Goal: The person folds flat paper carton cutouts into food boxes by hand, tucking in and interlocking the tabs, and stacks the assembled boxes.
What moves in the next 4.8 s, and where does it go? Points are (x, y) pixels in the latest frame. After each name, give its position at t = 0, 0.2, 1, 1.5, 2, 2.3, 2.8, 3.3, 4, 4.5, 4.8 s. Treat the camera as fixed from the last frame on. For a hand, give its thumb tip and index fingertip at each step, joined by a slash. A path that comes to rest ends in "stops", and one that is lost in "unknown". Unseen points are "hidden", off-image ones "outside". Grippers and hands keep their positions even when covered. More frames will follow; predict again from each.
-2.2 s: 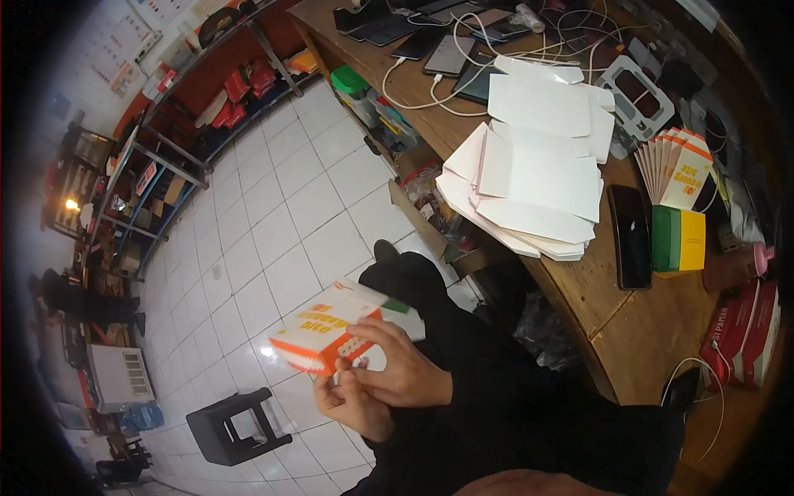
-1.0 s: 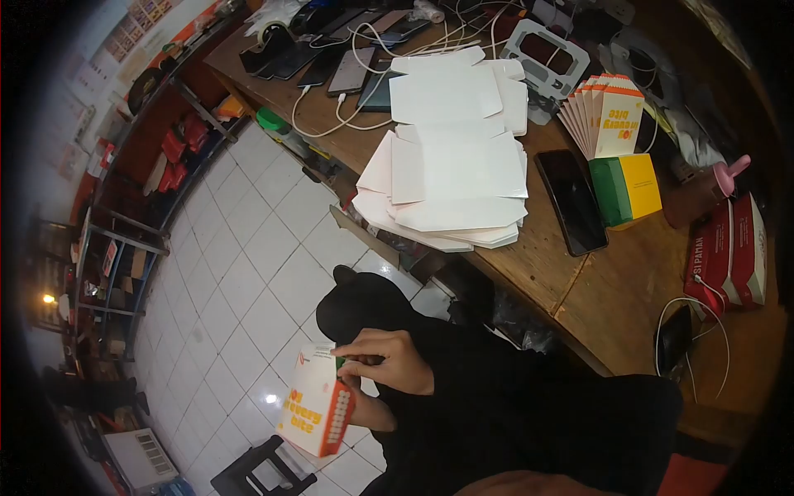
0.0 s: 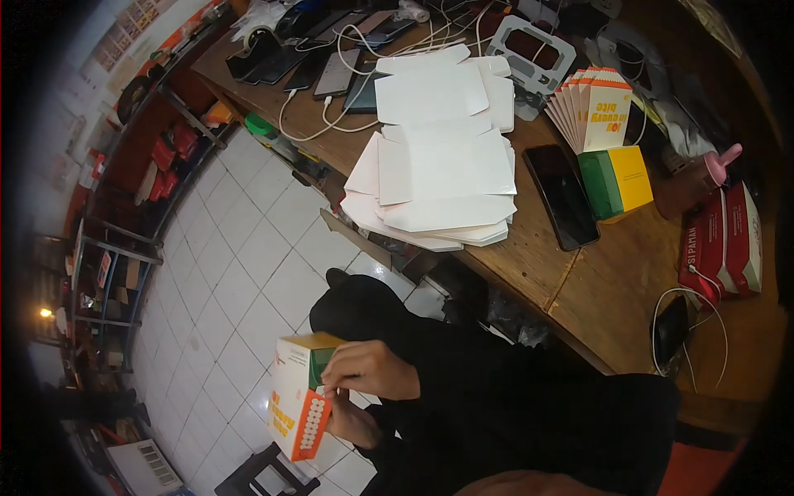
printed paper food box: (305, 387) (308, 375) (304, 363) (358, 388) (365, 364) (367, 354) (341, 324) (321, 351) (326, 346) (331, 347) (325, 338)
black smartphone: (561, 196) (561, 196) (561, 196) (561, 196) (561, 196) (561, 196) (561, 196) (561, 196) (561, 196) (555, 190) (559, 227)
left hand: (321, 391)/(306, 380) (309, 396)/(304, 381) (357, 359)/(349, 353) (359, 355)/(348, 350) (359, 361)/(350, 355) (360, 356)/(351, 350) (352, 335)/(344, 328) (356, 338)/(351, 332) (380, 337)/(365, 328) (379, 336)/(363, 330) (384, 335)/(368, 324)
right hand: (333, 387)/(329, 377) (326, 390)/(313, 384) (357, 330)/(349, 321) (392, 336)/(380, 331) (382, 328)/(382, 321) (389, 321)/(387, 314) (379, 314)/(376, 303) (368, 330)/(366, 326) (413, 350)/(401, 336) (547, 217)/(568, 185) (557, 260)/(591, 203)

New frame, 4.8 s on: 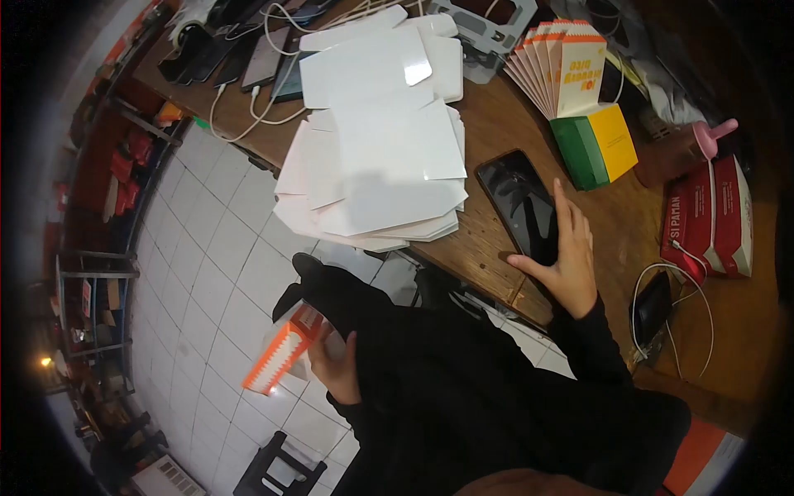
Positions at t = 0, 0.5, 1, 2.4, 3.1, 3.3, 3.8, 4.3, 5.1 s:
printed paper food box: (285, 350) (311, 322) (348, 418) (314, 396) (575, 109) (570, 110) (581, 107) stops
printed paper food box: (378, 124) (378, 124) (378, 124) (378, 124) (378, 124) (378, 124) (378, 124) (373, 127) (295, 403)
left hand: (345, 334)/(327, 326) (380, 372)/(373, 360) (296, 478)/(250, 422) (293, 425)/(282, 408) (264, 388)/(274, 371) (273, 385)/(281, 371) (271, 389)/(279, 378) (284, 401)/(289, 393) (307, 429)/(305, 433)
right hand: (520, 249)/(559, 183) (418, 369)/(421, 297) (320, 400)/(295, 378) (367, 427)/(323, 404) (594, 160)/(599, 90) (567, 156)/(571, 90) (435, 221)/(417, 178) (382, 203)/(354, 173) (325, 413)/(306, 413)

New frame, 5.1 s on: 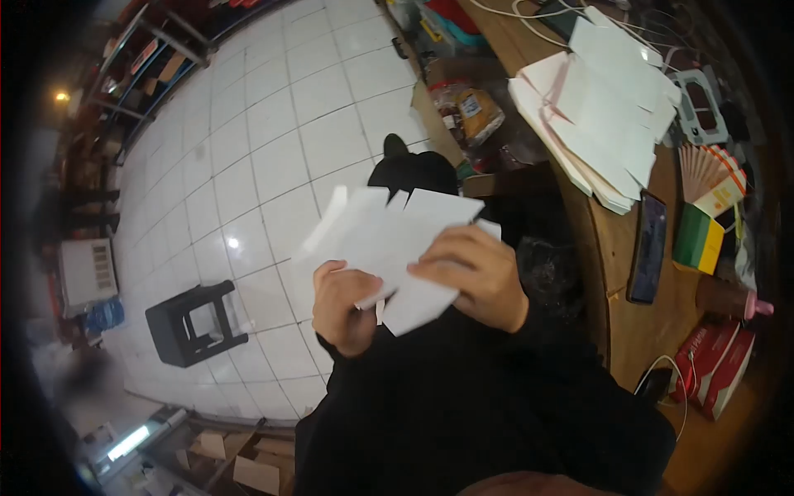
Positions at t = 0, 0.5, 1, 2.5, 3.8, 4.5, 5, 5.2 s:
printed paper food box: (395, 250) (384, 270) (327, 260) (347, 251) (370, 205) (344, 256) (330, 263) (333, 268)
left hand: (385, 289)/(386, 291) (388, 273)/(382, 275) (317, 285)/(303, 267) (380, 270)/(368, 249) (419, 243)/(404, 223) (384, 251)/(374, 240) (372, 253)/(360, 242) (372, 253)/(357, 241)
right hand: (433, 282)/(424, 266) (410, 219)/(421, 230) (347, 301)/(329, 270) (398, 261)/(400, 250) (434, 195)/(421, 179) (416, 225)/(410, 212) (406, 243)/(405, 231) (406, 240)/(407, 229)

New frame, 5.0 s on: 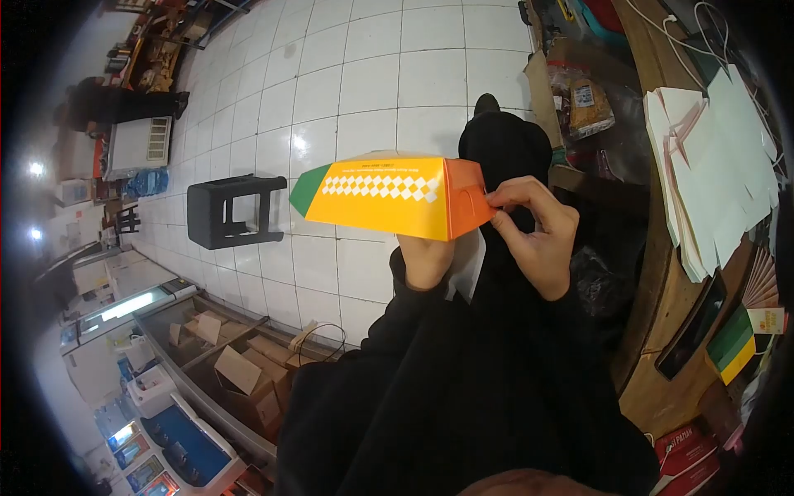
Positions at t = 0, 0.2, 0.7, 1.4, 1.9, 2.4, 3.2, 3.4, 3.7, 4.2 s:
printed paper food box: (399, 198) (401, 205) (394, 176) (482, 118) (457, 129) (447, 128) (426, 142) (431, 123) (442, 122) (448, 182)
left hand: (448, 205)/(440, 188) (448, 205)/(437, 186) (434, 189)/(409, 170) (511, 186)/(507, 180) (512, 181)/(506, 177) (511, 184)/(508, 179) (514, 188)/(507, 165) (507, 199)/(504, 175) (450, 198)/(455, 189) (427, 205)/(417, 186)
right hand: (490, 210)/(495, 198) (492, 207)/(499, 197) (457, 246)/(448, 198) (544, 172)/(542, 168) (534, 189)/(543, 185) (526, 183)/(533, 182) (516, 183)/(513, 169) (505, 177)/(510, 166) (492, 161)/(506, 142) (483, 214)/(481, 201)

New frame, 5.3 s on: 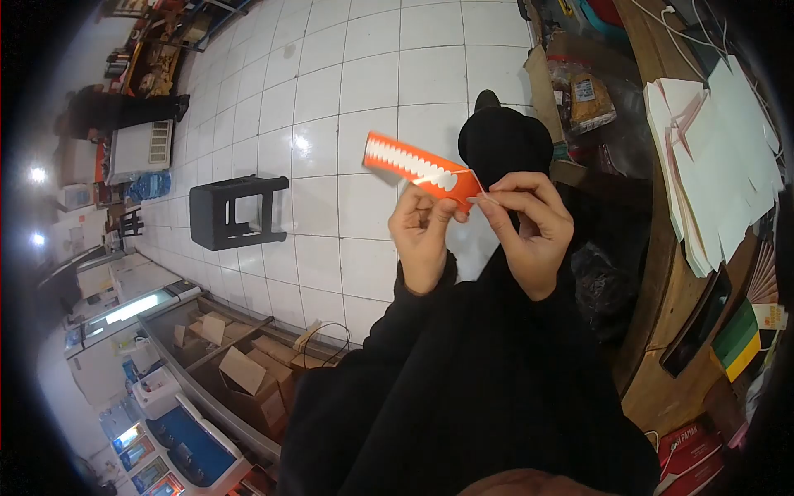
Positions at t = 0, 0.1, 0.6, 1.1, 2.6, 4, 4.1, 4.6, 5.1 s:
printed paper food box: (432, 174) (432, 172) (409, 196) (422, 181) (404, 199) (435, 176) (431, 158) (428, 171) (449, 163)
left hand: (452, 200)/(451, 188) (442, 196)/(437, 179) (456, 216)/(444, 215) (419, 202)/(411, 194) (478, 213)/(470, 193) (486, 184)/(488, 185) (486, 191)/(487, 188) (493, 201)/(486, 187) (485, 217)/(482, 208)
right hand: (483, 204)/(487, 194) (480, 206)/(484, 197) (468, 207)/(470, 199) (443, 221)/(441, 201) (492, 210)/(493, 198) (515, 185)/(516, 175) (509, 192)/(508, 183) (501, 201)/(498, 187) (505, 202)/(563, 144)

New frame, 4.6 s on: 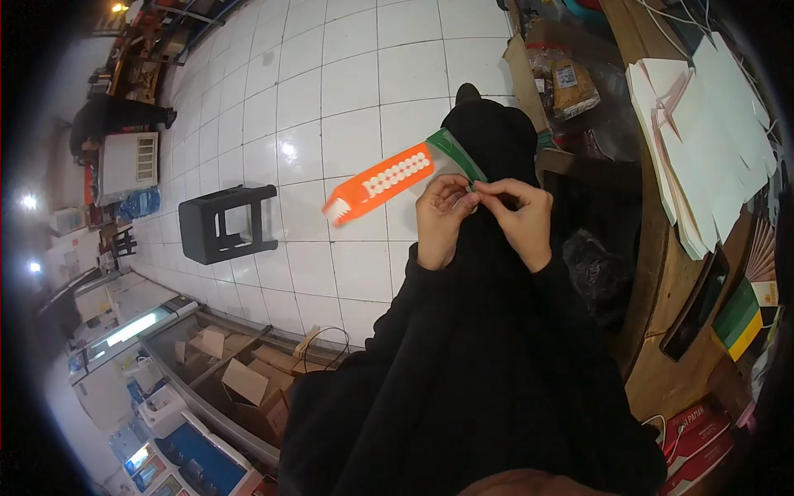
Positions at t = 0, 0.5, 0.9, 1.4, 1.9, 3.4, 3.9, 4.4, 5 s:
printed paper food box: (407, 171) (427, 161) (487, 246) (504, 217) (587, 205) (766, 314) stops
flat white carton cutout: (710, 135) (710, 135) (710, 135) (710, 135) (710, 135) (710, 135) (717, 135) (570, 214) (441, 234)
left hand: (477, 196)/(469, 183) (470, 213)/(466, 204) (451, 217)/(432, 155) (426, 152)/(424, 167) (485, 193)/(474, 153) (485, 184)/(507, 182) (492, 208)/(512, 198) (536, 317)/(546, 324) (468, 302)/(451, 295)
right hand: (485, 196)/(481, 182) (488, 197)/(544, 134) (529, 192)/(521, 150) (513, 208)/(518, 196) (574, 272)/(557, 199) (695, 207)/(704, 154) (701, 177)/(702, 151) (630, 365)/(623, 350) (465, 291)/(489, 298)

